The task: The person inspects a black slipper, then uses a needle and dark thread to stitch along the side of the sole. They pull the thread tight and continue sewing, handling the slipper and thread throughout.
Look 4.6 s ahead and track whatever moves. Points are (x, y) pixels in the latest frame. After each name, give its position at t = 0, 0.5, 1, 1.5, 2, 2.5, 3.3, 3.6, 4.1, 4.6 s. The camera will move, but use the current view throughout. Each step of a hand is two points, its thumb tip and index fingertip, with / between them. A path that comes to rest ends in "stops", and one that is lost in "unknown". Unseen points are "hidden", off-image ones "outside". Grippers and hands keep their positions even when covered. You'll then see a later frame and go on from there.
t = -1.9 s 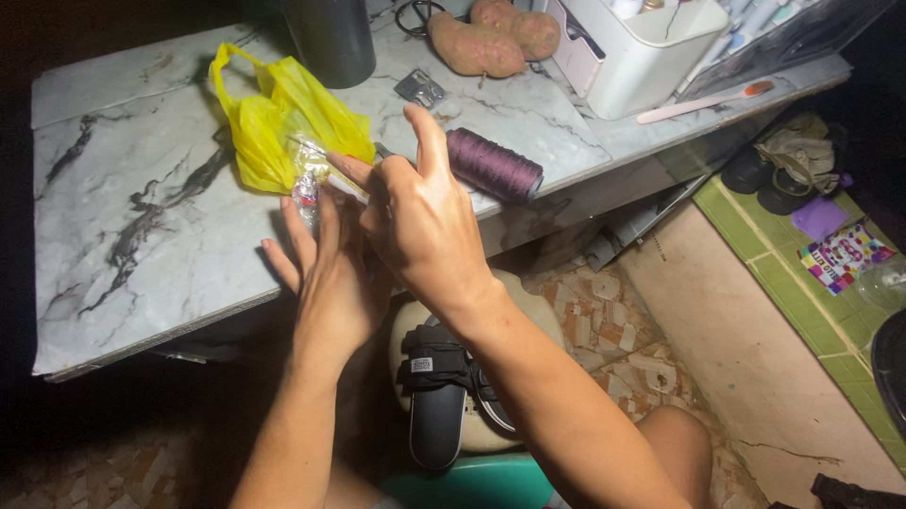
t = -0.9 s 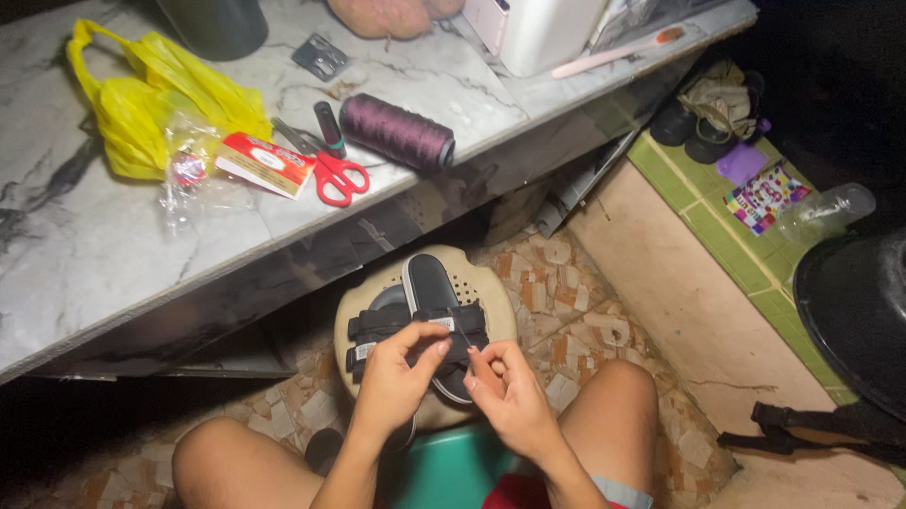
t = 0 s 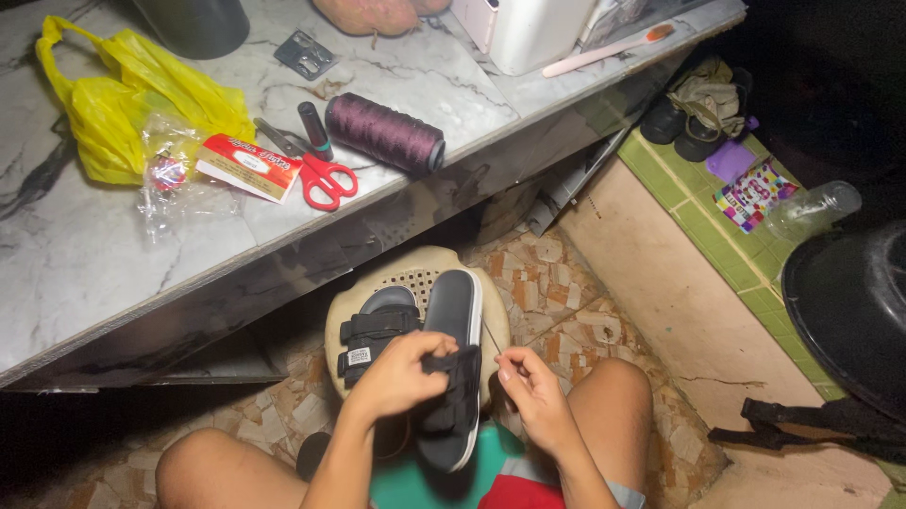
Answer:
black slipper with white sole: (452, 370) (407, 394) (423, 370) (437, 348) (449, 327) (435, 324) (441, 309) (431, 299) (442, 300) (464, 302)
wooden-handled stitching needle (awl): (507, 363) (477, 383) (493, 372) (502, 355) (505, 336) (498, 333) (498, 327) (498, 321) (502, 317) (506, 317)
left hand: (442, 378)/(435, 362) (382, 416)/(396, 404) (441, 416)/(420, 400) (452, 403)/(441, 394) (458, 377)/(447, 366) (450, 374)/(439, 365) (456, 391)/(443, 368) (452, 383)/(422, 282) (457, 384)/(439, 288) (460, 382)/(450, 299)
right hand: (502, 372)/(496, 363) (467, 426)/(465, 344) (458, 421)/(471, 322) (469, 400)/(471, 315) (475, 374)/(479, 297) (467, 367)/(474, 296) (467, 356)/(473, 289) (468, 351)/(470, 290) (474, 344)/(473, 288) (479, 346)/(478, 286)

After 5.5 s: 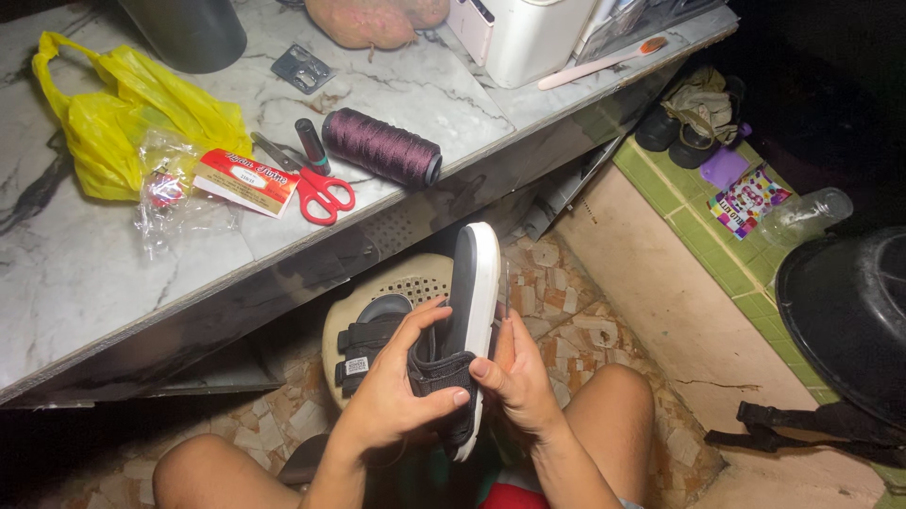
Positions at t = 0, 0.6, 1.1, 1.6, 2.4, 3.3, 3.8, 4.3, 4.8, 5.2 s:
black slipper with white sole: (463, 341) (474, 340) (451, 337) (442, 338) (450, 343) (440, 354) (439, 357) (447, 349) stops
wooden-handled stitching needle (awl): (505, 334) (516, 335) (493, 329) (484, 329) (492, 332) (479, 340) (478, 343) (490, 336) stops
left hand: (461, 399)/(447, 313) (469, 399)/(460, 313) (450, 395)/(439, 313) (440, 392)/(421, 369) (447, 385)/(428, 371) (440, 390)/(431, 384) (439, 395)/(426, 383) (439, 398)/(437, 391) (440, 407)/(428, 387) (435, 380)/(418, 383)
right hand: (476, 361)/(475, 300) (490, 361)/(486, 305) (463, 359)/(464, 293) (452, 359)/(459, 293) (460, 361)/(467, 300) (448, 371)/(452, 309) (447, 377)/(450, 311) (467, 357)/(467, 307) (473, 344)/(456, 312) (466, 342)/(455, 304)

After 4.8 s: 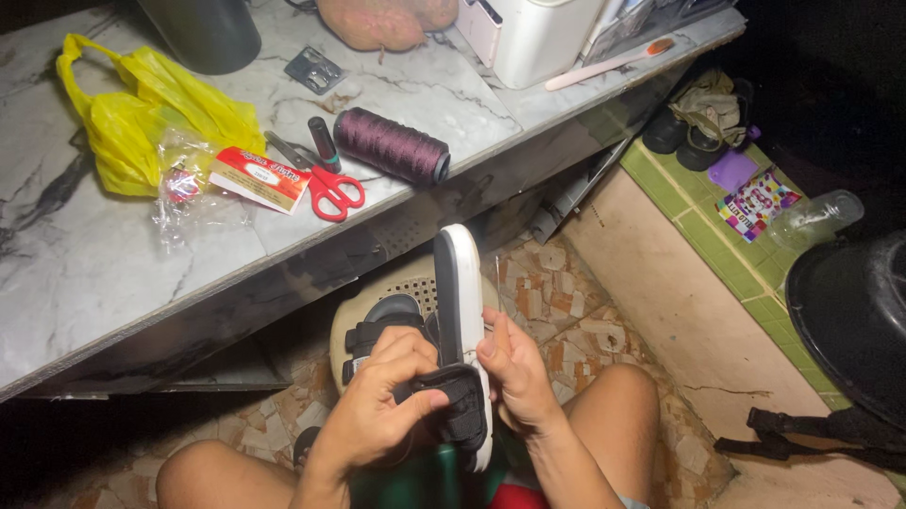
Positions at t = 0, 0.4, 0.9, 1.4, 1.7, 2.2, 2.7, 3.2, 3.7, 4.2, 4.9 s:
black slipper with white sole: (460, 348) (455, 348) (431, 359) (422, 337) (411, 352) (405, 362) (396, 381) (407, 366) (398, 386) (393, 390) (409, 365)
wooden-handled stitching needle (awl): (501, 328) (499, 327) (480, 332) (495, 383) (501, 401) (509, 417) hidden hidden hidden (469, 405) (483, 394)
left hand: (448, 402)/(437, 382) (444, 375)/(426, 378) (433, 372)/(434, 317) (425, 359)/(421, 322) (413, 370)/(373, 298) (392, 351)/(402, 333) (389, 377)/(382, 335) (406, 355)/(397, 318) (368, 343)/(394, 333) (357, 369)/(387, 357) (368, 317)/(391, 311)
right hand: (482, 341)/(465, 310) (475, 338)/(463, 302) (453, 345)/(443, 318) (462, 413)/(463, 358) (467, 429)/(451, 371) (511, 435)/(481, 380) (517, 459)/(467, 403) (516, 439)/(471, 373) (476, 440)/(451, 392) (440, 417)/(440, 398) (448, 415)/(450, 392)

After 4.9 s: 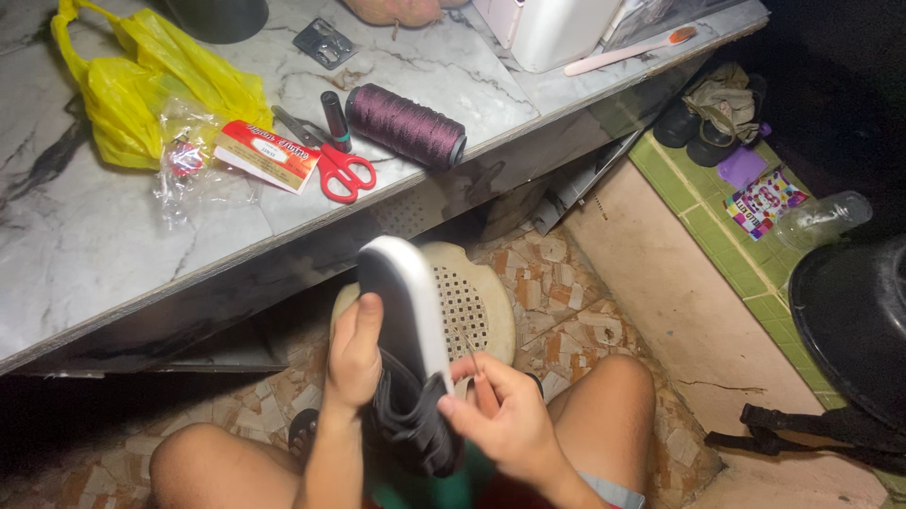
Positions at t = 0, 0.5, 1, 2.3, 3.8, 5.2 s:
black slipper with white sole: (408, 356) (442, 346) (435, 339) (426, 343) (438, 349) (452, 353)
wooden-handled stitching needle (awl): (483, 387) (497, 378) (498, 386) (506, 374) (478, 375) hidden
left hand: (368, 306)/(391, 301) (429, 304)/(394, 312) (416, 305)/(398, 295) (443, 409)/(420, 391) (437, 375)/(431, 375) (449, 435)/(403, 310)
right hand: (446, 408)/(449, 385) (464, 375)/(453, 359) (471, 382)/(468, 375) (474, 367)/(475, 355) (467, 397)/(440, 329) (457, 434)/(461, 329)

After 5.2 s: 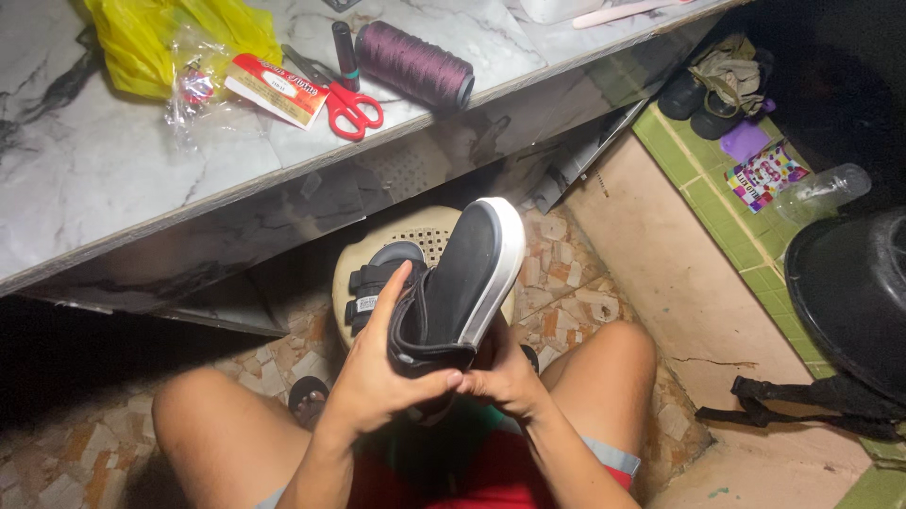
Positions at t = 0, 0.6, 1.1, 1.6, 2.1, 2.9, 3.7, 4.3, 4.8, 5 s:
black slipper with white sole: (456, 308) (438, 299) (425, 309) (420, 311) (418, 309) (408, 293) (424, 302) (423, 299) (445, 304) (449, 334)
wooden-handled stitching needle (awl): hidden (488, 338) (488, 358) (482, 376) hidden hidden hidden hidden hidden hidden
left hand: (453, 381)/(409, 265) (441, 356)/(397, 275) (435, 352)/(393, 285) (433, 352)/(394, 294) (431, 345)/(394, 291) (425, 327)/(387, 272) (439, 346)/(398, 283) (440, 354)/(387, 281) (449, 370)/(412, 283) (456, 374)/(433, 305)
right hand: (460, 384)/(465, 292) (469, 356)/(473, 300) (496, 374)/(472, 328) (484, 389)/(451, 338) (480, 375)/(448, 329) (465, 358)/(441, 312) (486, 377)/(459, 328) (490, 404)/(464, 344) (495, 393)/(475, 335) (493, 398)/(472, 342)

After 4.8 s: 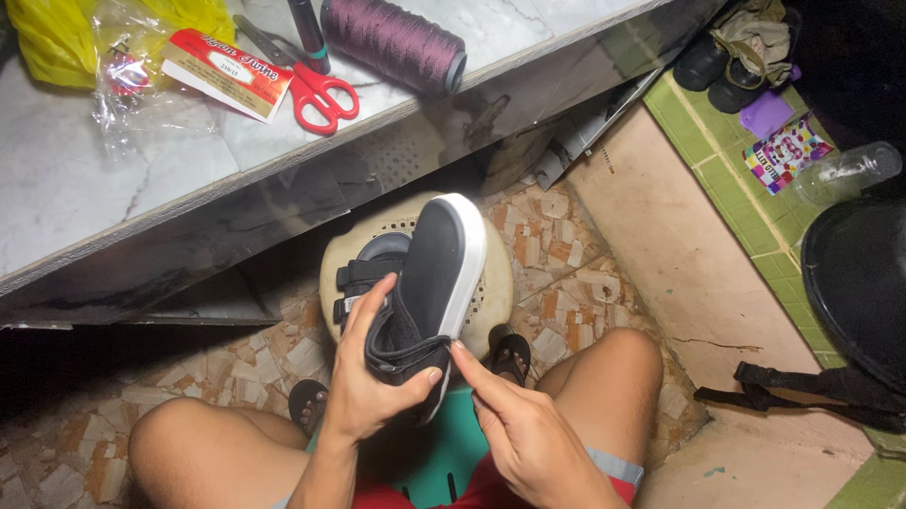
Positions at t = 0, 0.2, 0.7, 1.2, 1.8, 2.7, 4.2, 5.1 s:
black slipper with white sole: (428, 305) (432, 335) (424, 304) (385, 310) (391, 315) (391, 320) (390, 323) (375, 329)
wooden-handled stitching needle (awl): hidden hidden (475, 340) (472, 359) (472, 375) (484, 370) (492, 382) (510, 349)
left hand: (431, 377)/(391, 283) (439, 381)/(415, 303) (440, 385)/(388, 287) (393, 350)/(391, 292) (416, 332)/(384, 279) (422, 335)/(392, 286) (400, 335)/(390, 291) (361, 333)/(380, 300)
right hand: (480, 404)/(459, 343) (479, 407)/(457, 347) (435, 358)/(447, 317) (437, 359)/(442, 334) (441, 372)/(435, 338) (446, 364)/(447, 348) (454, 395)/(452, 341) (473, 356)/(457, 321)

